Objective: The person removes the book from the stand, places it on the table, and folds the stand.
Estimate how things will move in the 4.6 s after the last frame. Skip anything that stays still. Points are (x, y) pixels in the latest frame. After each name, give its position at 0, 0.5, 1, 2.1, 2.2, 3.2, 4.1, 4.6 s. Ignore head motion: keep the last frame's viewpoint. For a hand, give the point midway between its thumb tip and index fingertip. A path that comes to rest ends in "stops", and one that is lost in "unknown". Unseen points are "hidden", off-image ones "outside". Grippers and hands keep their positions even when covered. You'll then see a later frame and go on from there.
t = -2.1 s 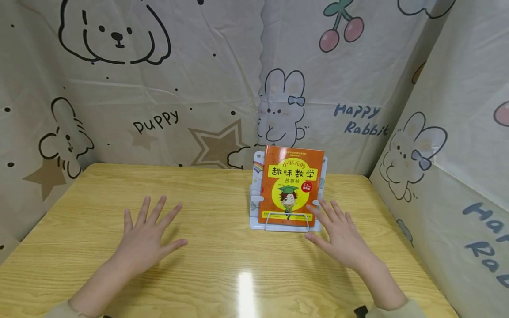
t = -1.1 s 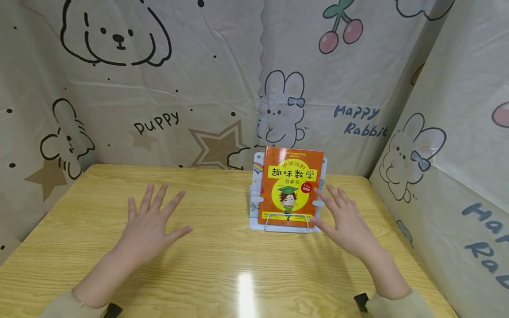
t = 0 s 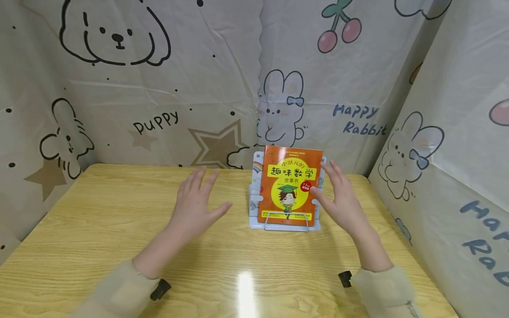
left hand: (226, 186) (239, 180) (251, 178) (267, 177) (267, 176) stops

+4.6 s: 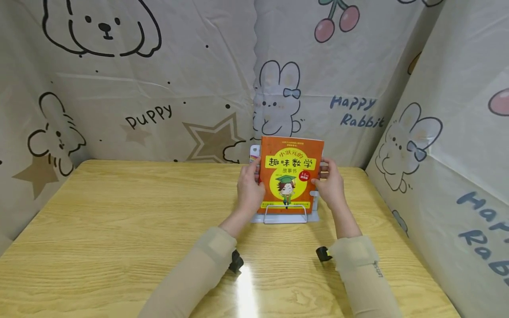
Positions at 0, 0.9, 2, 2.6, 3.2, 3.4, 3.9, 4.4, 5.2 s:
orange children's book: (289, 175) (292, 165) (295, 152) (293, 148) (289, 144) (286, 143) (273, 143) (257, 147) (229, 168)
left hand: (261, 169) (262, 161) (263, 149) (260, 145) (252, 140) (249, 139) (235, 139) (218, 143) (193, 161)
right hand: (314, 168) (318, 159) (323, 150) (323, 147) (318, 144) (316, 143) (305, 144) (291, 148) (265, 165)

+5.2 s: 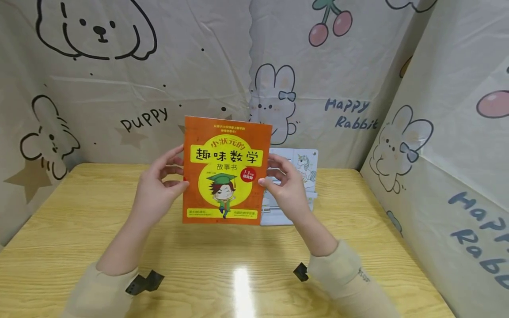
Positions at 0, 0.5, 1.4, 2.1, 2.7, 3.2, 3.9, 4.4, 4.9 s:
orange children's book: (225, 170) (209, 181) (190, 202) (182, 210) (177, 212) (173, 212) (170, 212) stops
left hand: (189, 163) (174, 172) (160, 191) (157, 199) (154, 199) (152, 200) (150, 202) stops
right hand: (261, 167) (246, 173) (223, 187) (215, 195) (208, 195) (206, 197) (203, 199) stops

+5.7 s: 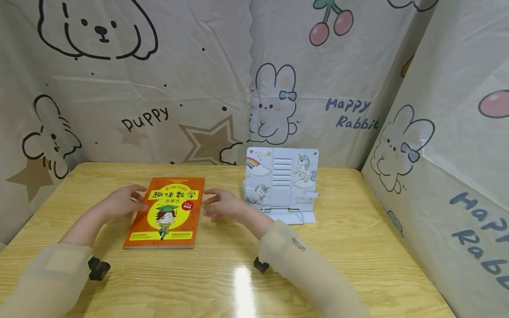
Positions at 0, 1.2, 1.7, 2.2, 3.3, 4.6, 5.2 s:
left hand: (151, 197) (175, 190) (187, 187) (203, 188) (233, 186) (247, 174) (249, 173)
right hand: (204, 201) (238, 179) (261, 169) (285, 164) (311, 169) stops

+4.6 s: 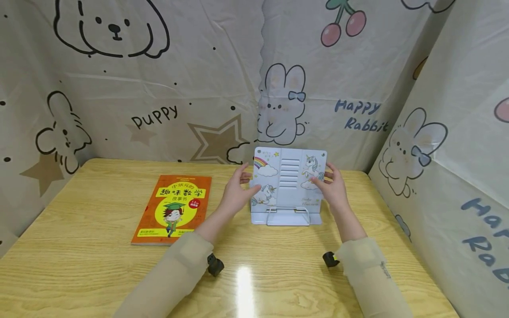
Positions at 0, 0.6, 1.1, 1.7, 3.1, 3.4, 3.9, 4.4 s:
left hand: (255, 174) (257, 173) (257, 173) (256, 175) (252, 180) (252, 181) (251, 183) (249, 187)
right hand: (318, 169) (316, 169) (315, 171) (314, 170) (309, 166) (307, 166) (304, 165) (302, 165)

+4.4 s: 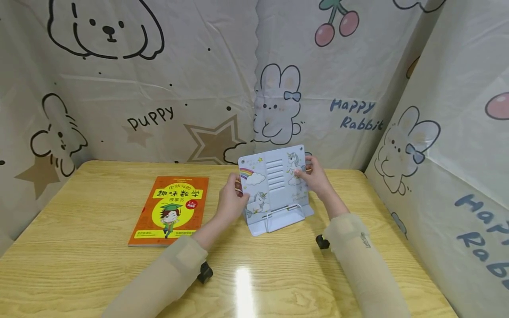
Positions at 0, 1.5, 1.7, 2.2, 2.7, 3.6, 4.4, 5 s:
pale blue unicorn book stand: (275, 189) (271, 192) (270, 193) (268, 194) (268, 194) stops
left hand: (246, 187) (245, 196) (245, 197) (244, 200) (241, 197) (238, 178) (240, 181) (240, 182)
right hand: (298, 164) (290, 165) (288, 165) (286, 166) (287, 165) (274, 181) (266, 183) (264, 183)

